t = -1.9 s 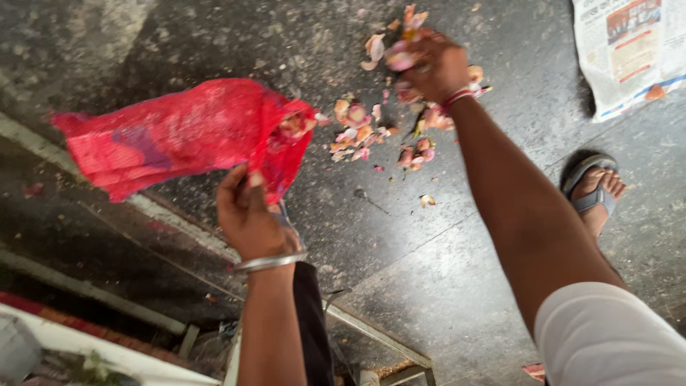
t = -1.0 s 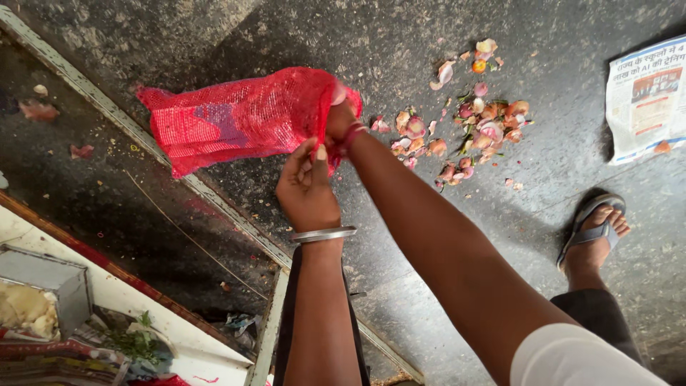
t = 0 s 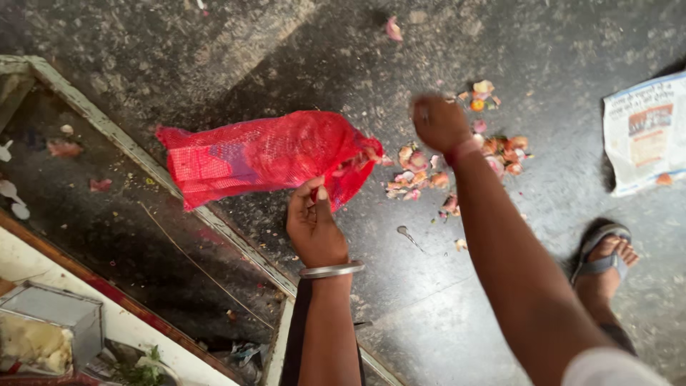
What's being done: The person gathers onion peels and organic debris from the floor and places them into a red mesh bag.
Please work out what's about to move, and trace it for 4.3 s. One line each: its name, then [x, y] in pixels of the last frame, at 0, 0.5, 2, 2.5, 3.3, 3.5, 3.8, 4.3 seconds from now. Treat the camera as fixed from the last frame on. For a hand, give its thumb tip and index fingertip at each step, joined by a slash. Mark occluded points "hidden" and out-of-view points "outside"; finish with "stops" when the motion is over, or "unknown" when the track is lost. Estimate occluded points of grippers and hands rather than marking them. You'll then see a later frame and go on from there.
red mesh bag: [273, 155] [288, 152] [331, 156] [333, 159] [342, 152] [333, 150] [310, 148] [285, 149]
large handful of onion peels: [499, 153] [499, 153] [476, 161] [469, 158] [461, 127] [488, 114] [496, 131] hidden
left hand: [322, 189]/[319, 178] [325, 189]/[322, 178] [365, 204]/[368, 195] [361, 205]/[363, 197] [373, 204]/[375, 194] [373, 196]/[367, 185] [353, 193]/[346, 189] [343, 183]/[342, 177]
right hand: [418, 109]/[415, 104] [384, 185]/[367, 164] [469, 184]/[489, 191] [540, 192]/[571, 190] [456, 138]/[462, 121] [504, 107]/[505, 103] [500, 132]/[498, 126] [315, 147]/[315, 142]

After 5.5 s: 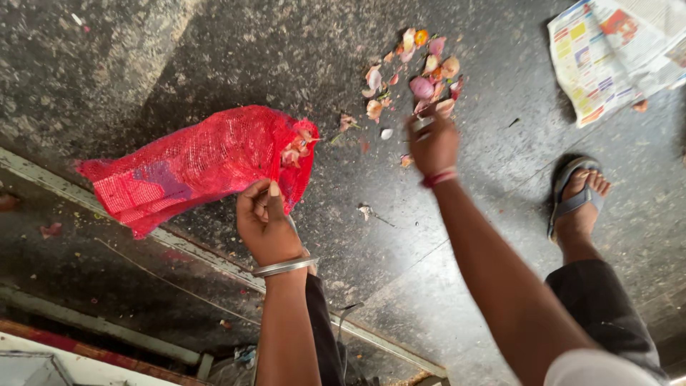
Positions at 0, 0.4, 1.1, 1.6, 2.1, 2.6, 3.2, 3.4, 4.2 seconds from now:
red mesh bag: [204, 163] [221, 161] [232, 151] [215, 158] [187, 170] [211, 162] [231, 160] [230, 155] [206, 166]
handful of onion peels and scraps: [423, 75] [403, 69] [380, 112] [371, 117] hidden hidden hidden hidden hidden
small bunch of peel scraps: hidden hidden [426, 109] [426, 109] [426, 109] [426, 109] [360, 90] [364, 103] [368, 138]
left hand: [273, 188]/[268, 184] [283, 198]/[278, 192] [296, 190]/[290, 185] [289, 186]/[280, 180] [258, 183]/[254, 174] [282, 203]/[279, 192] [306, 205]/[298, 193] [307, 205]/[300, 193] [305, 200]/[296, 188]
right hand: [402, 129]/[414, 110] [388, 81]/[432, 21] [365, 134]/[350, 132] [361, 123]/[355, 113] [288, 155]/[279, 150] [408, 153]/[443, 106] [347, 128]/[356, 78] [362, 124]/[349, 107] [380, 113]/[368, 134]

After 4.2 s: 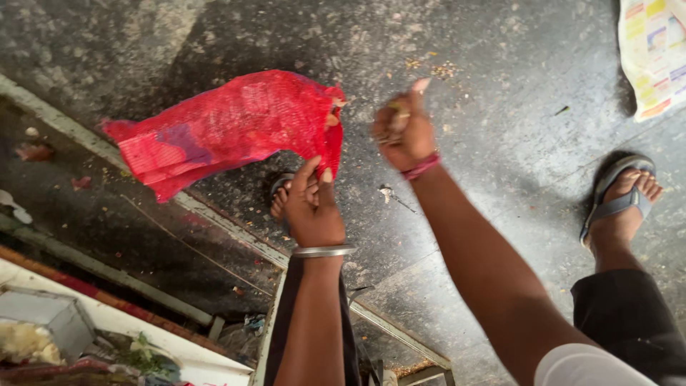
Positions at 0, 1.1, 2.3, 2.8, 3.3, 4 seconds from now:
red mesh bag: [230, 129] [246, 151] hidden outside outside outside
left hand: [328, 174]/[320, 161] [263, 162]/[268, 167] unknown
right hand: [416, 88]/[401, 109] [456, 177]/[456, 164] outside outside outside outside

